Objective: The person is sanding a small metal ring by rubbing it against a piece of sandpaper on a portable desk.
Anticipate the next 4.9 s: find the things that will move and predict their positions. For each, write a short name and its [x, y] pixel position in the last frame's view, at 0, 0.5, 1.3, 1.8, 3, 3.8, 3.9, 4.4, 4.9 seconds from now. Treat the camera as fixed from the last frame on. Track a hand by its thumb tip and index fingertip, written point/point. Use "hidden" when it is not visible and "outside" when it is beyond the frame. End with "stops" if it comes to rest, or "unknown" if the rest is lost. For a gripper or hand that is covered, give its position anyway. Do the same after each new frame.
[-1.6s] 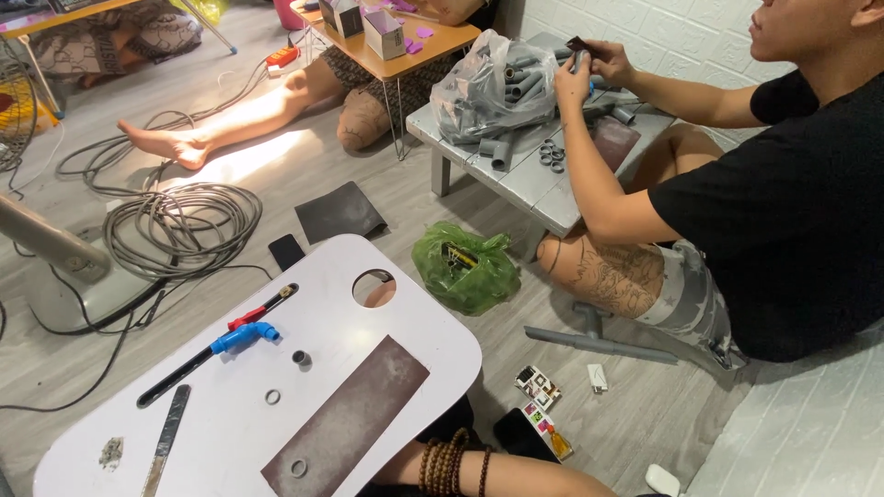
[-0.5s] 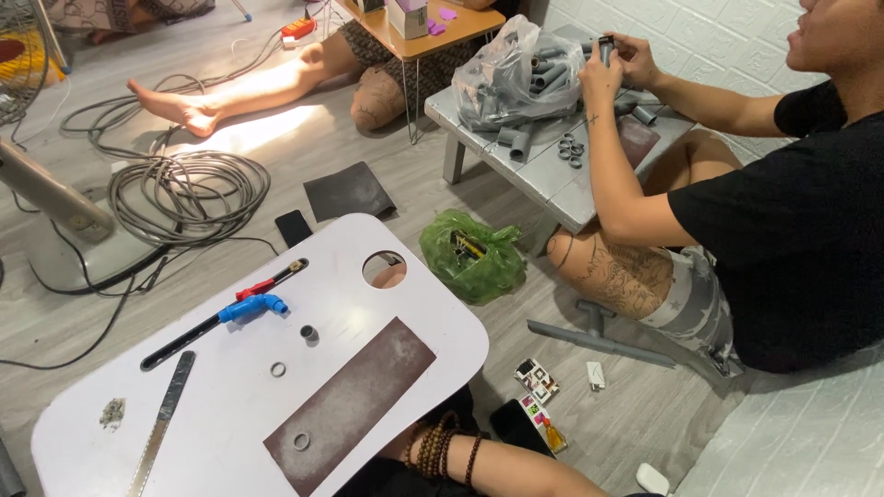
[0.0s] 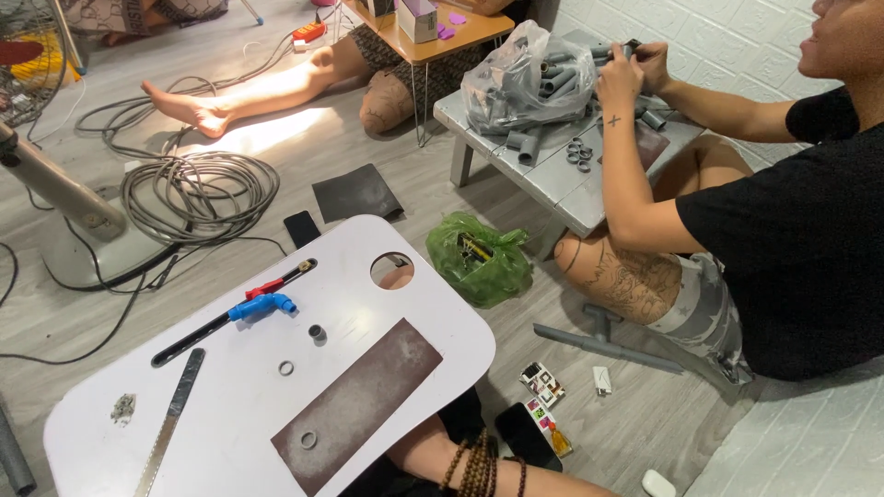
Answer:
small gray ring: [308, 440] [308, 440] [308, 440] [308, 440] [311, 449] [302, 465] [311, 464] [311, 462] [312, 456]

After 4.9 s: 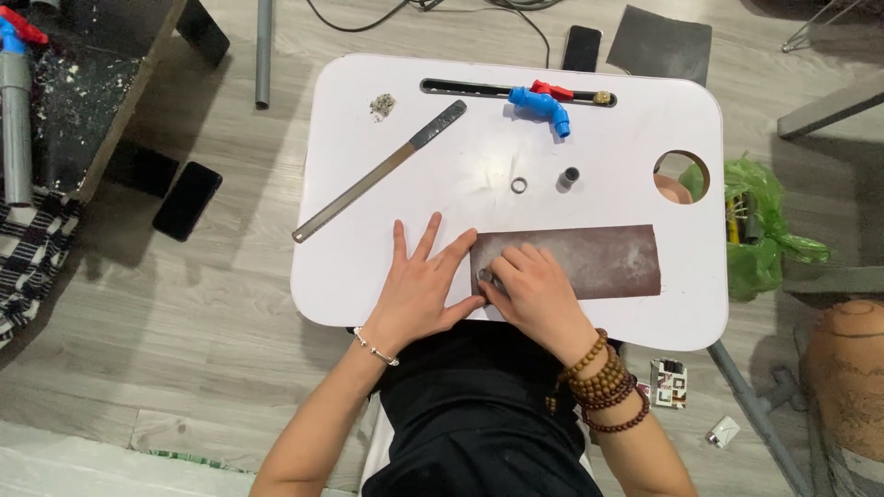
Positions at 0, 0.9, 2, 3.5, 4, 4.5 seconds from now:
right hand: [484, 281]/[495, 276] [487, 293]/[499, 293] [492, 301]/[502, 296] [487, 293]/[497, 289] [486, 296]/[497, 293] [482, 288]/[491, 285]

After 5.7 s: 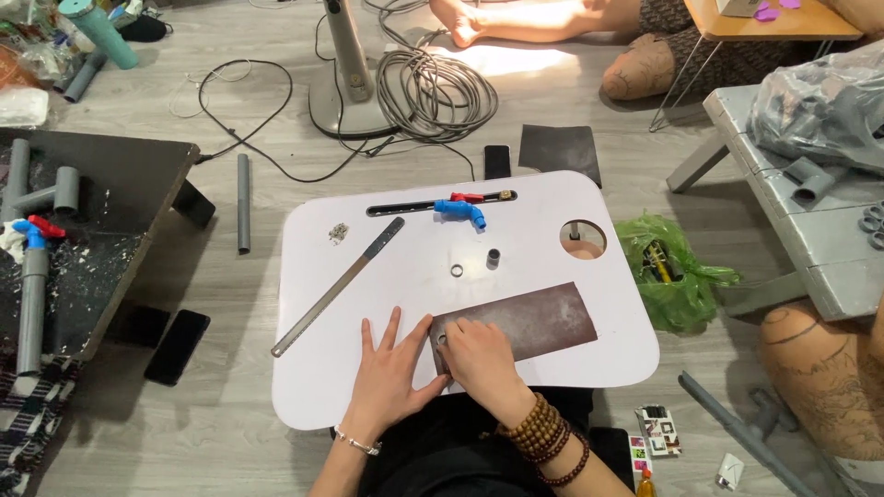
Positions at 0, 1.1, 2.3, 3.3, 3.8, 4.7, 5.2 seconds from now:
small gray ring: [442, 340] [438, 351] [441, 349] [444, 322] [458, 318] [473, 359] [442, 361]
right hand: [445, 347]/[453, 343] [443, 363]/[435, 343] [442, 357]/[441, 348] [449, 333]/[444, 320] [457, 328]/[455, 317] [476, 361]/[471, 348] [450, 368]/[443, 355]

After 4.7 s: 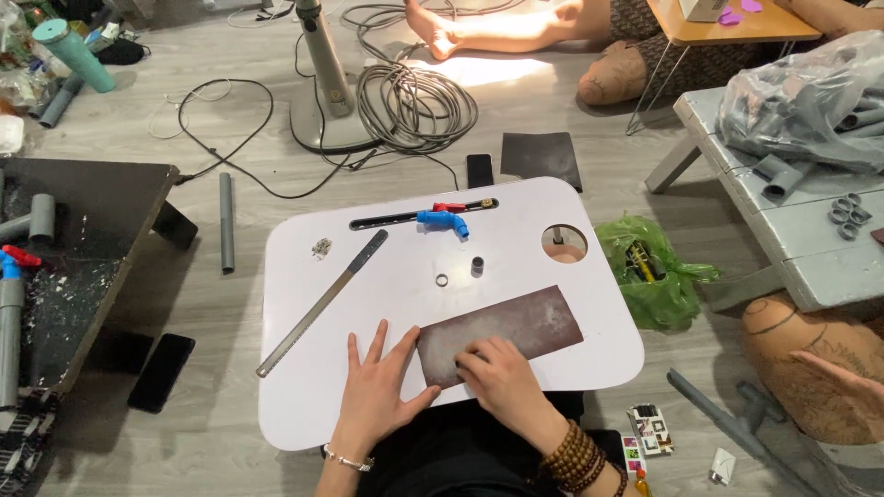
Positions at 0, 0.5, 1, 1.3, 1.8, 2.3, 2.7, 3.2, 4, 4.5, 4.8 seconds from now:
small gray ring: [460, 367] [428, 371] [439, 369] [465, 357] [457, 359] [449, 361] [442, 363] [435, 354] [448, 359] [457, 362] [571, 336]
reddish-brown sandpaper sheet: [499, 335] [499, 336] [517, 352] [518, 356] [512, 352] [503, 343] [505, 339] stops
left hand: [439, 390]/[416, 331] [439, 392]/[416, 332] [438, 390]/[430, 335] [441, 390]/[433, 338] [434, 393]/[433, 339] [430, 386]/[426, 331] stops
right hand: [462, 370]/[457, 357] [436, 377]/[429, 366] [437, 376]/[432, 357] [462, 363]/[462, 342] [451, 351]/[447, 342] [512, 337]/[511, 325] [449, 371]/[443, 355] [439, 361]/[438, 351] [520, 341]/[521, 331] [458, 363]/[460, 353] [560, 338]/[564, 330]

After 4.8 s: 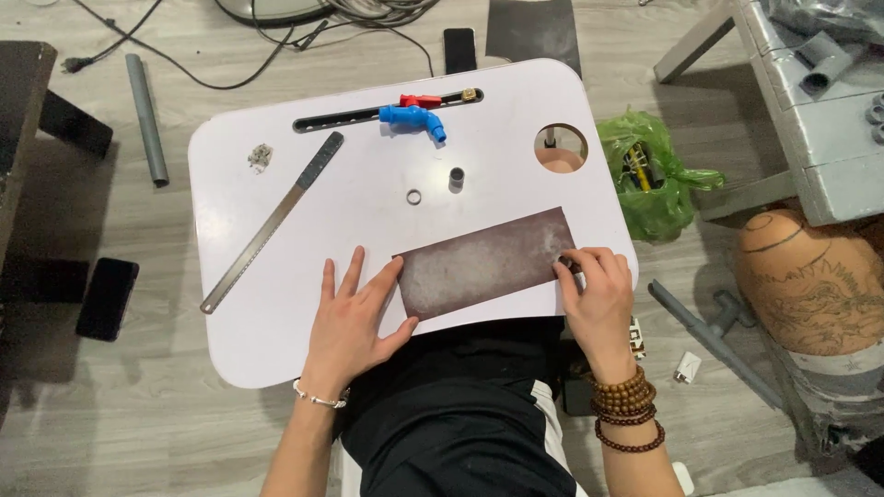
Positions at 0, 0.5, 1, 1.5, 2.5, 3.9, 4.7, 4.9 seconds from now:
small gray ring: [566, 262] [435, 302] [485, 278] [533, 256] [555, 246] [416, 282] [428, 296] [424, 302]
right hand: [553, 264]/[558, 256] [433, 309]/[432, 297] [506, 274]/[510, 262] [524, 262]/[528, 254] [545, 251]/[550, 241] [416, 290]/[413, 285] [428, 299]/[424, 292] [427, 305]/[421, 297]

